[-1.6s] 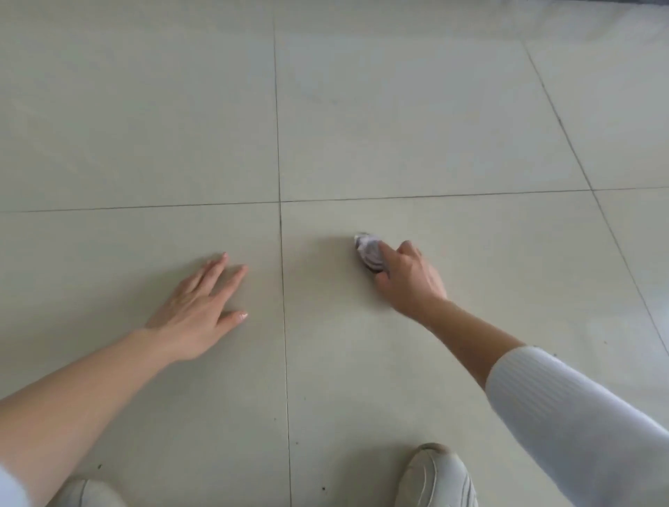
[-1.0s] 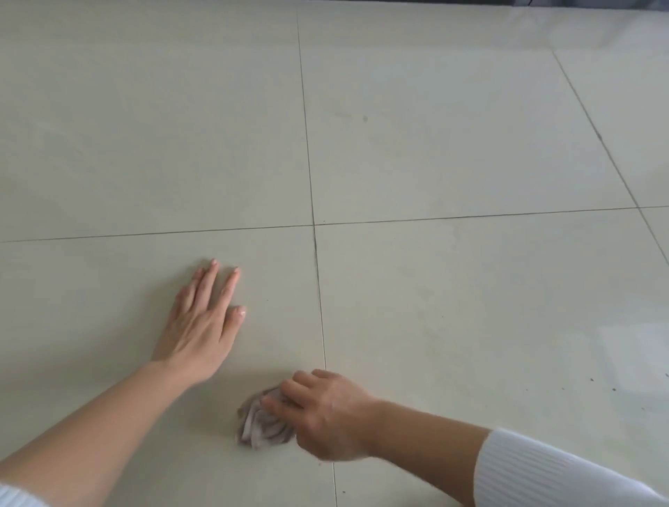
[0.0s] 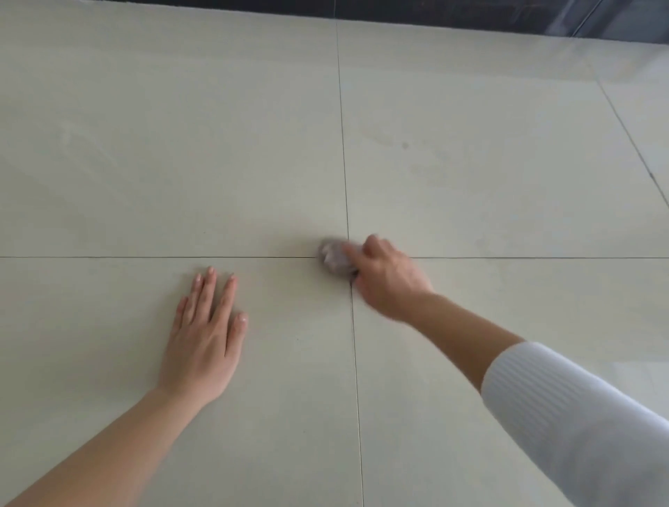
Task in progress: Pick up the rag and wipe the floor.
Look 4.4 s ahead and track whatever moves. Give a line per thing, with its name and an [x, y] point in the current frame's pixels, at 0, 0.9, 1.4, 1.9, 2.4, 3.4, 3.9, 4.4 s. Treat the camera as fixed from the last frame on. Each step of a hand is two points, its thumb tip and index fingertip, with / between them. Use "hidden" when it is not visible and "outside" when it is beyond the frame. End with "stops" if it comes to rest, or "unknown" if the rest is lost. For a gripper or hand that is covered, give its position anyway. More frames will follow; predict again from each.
gray-beige cloth rag: [339, 258] [341, 188] [338, 125] [247, 163] [269, 87] [219, 339] [320, 193] [215, 386]
left hand: [239, 315]/[229, 277] [181, 234]/[167, 210] [166, 207]/[144, 187] [167, 205]/[142, 187] [169, 208]/[146, 188] [173, 212]/[153, 194] [149, 240]/[146, 208] [151, 304]/[146, 258]
right hand: [362, 268]/[347, 244] [363, 201]/[351, 179] [358, 136]/[355, 121] [263, 170]/[255, 157] [288, 94]/[282, 86] [266, 354]/[213, 335] [346, 206]/[324, 188] [251, 397]/[219, 377]

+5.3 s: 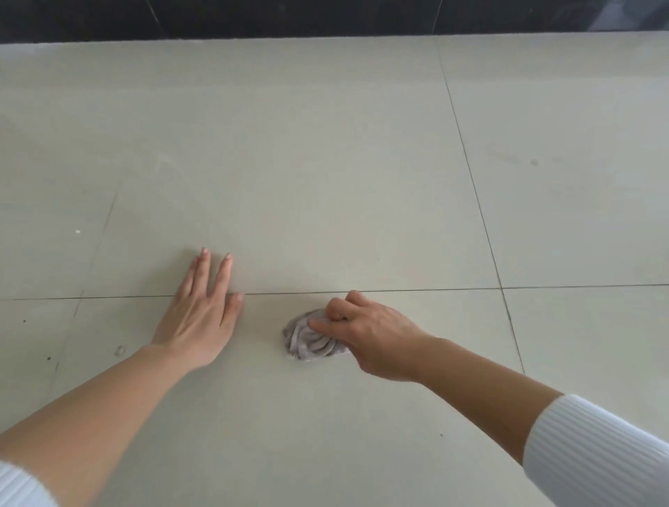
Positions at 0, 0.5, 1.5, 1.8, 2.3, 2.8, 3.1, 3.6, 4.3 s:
gray-beige cloth rag: [314, 336] [367, 177] [241, 130] [205, 216] [198, 105] [171, 208] [202, 242] [287, 275] [235, 399]
left hand: [237, 290]/[223, 252] [191, 255]/[175, 230] [192, 256]/[176, 231] [192, 257]/[177, 232] [194, 259]/[176, 234] [193, 258]/[173, 233] [171, 258]/[166, 237] [191, 279]/[172, 254] [195, 334]/[177, 300]
right hand: [345, 333]/[307, 315] [386, 192]/[378, 182] [261, 136]/[249, 127] [232, 211]/[206, 210] [221, 110]/[214, 112] [196, 195]/[166, 201] [228, 234]/[196, 235] [312, 279]/[283, 260] [284, 393]/[236, 382]

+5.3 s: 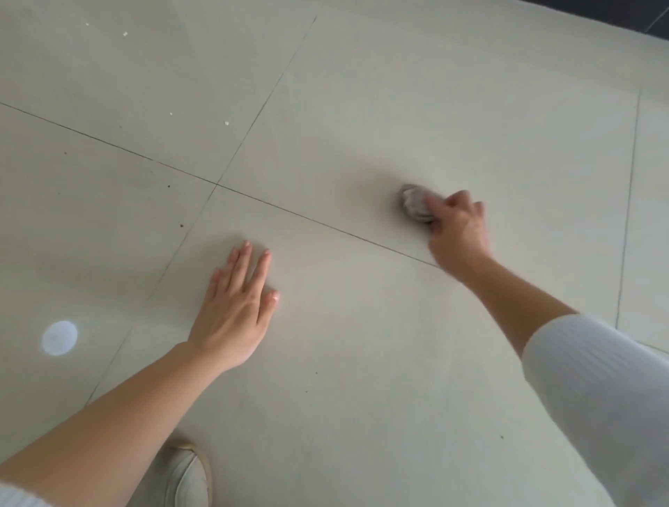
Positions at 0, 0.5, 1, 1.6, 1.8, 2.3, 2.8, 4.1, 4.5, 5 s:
gray-beige cloth rag: [419, 204] [302, 414] [579, 359] [491, 387] [584, 421] [379, 410] [321, 386] [315, 312] hidden hidden
left hand: [272, 290]/[263, 249] [297, 313]/[280, 268] [345, 339]/[333, 287] [353, 345]/[346, 287] [347, 348]/[347, 289] [327, 346]/[328, 291] [283, 334]/[278, 289] [235, 310]/[233, 246] unknown
right hand: [445, 227]/[421, 194] [344, 420]/[301, 387] [600, 402]/[597, 353] [512, 429]/[496, 374] [596, 473]/[603, 414] [403, 444]/[402, 386] [343, 431]/[336, 376] [333, 296]/[350, 296] unknown

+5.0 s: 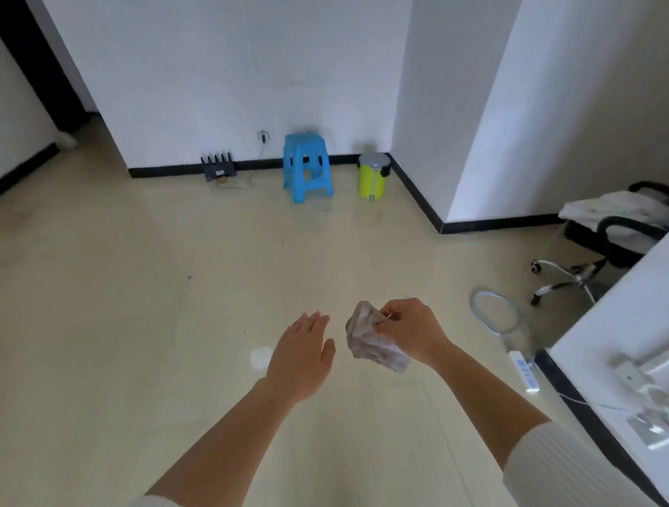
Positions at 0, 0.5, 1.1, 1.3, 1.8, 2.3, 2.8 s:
gray-beige cloth rag: [374, 337] [325, 149] [306, 99] [315, 96] [322, 102] [308, 119] [306, 140]
left hand: [330, 333]/[328, 307] [292, 148]/[282, 136] [282, 93]/[277, 96] [293, 93]/[290, 93] [304, 107]/[302, 108] [296, 126]/[295, 127] [299, 141]/[296, 138]
right hand: [378, 324]/[377, 329] [328, 140]/[333, 144] [307, 90]/[308, 93] [315, 88]/[316, 91] [322, 100]/[322, 100] [309, 118]/[309, 118] [311, 141]/[310, 140]

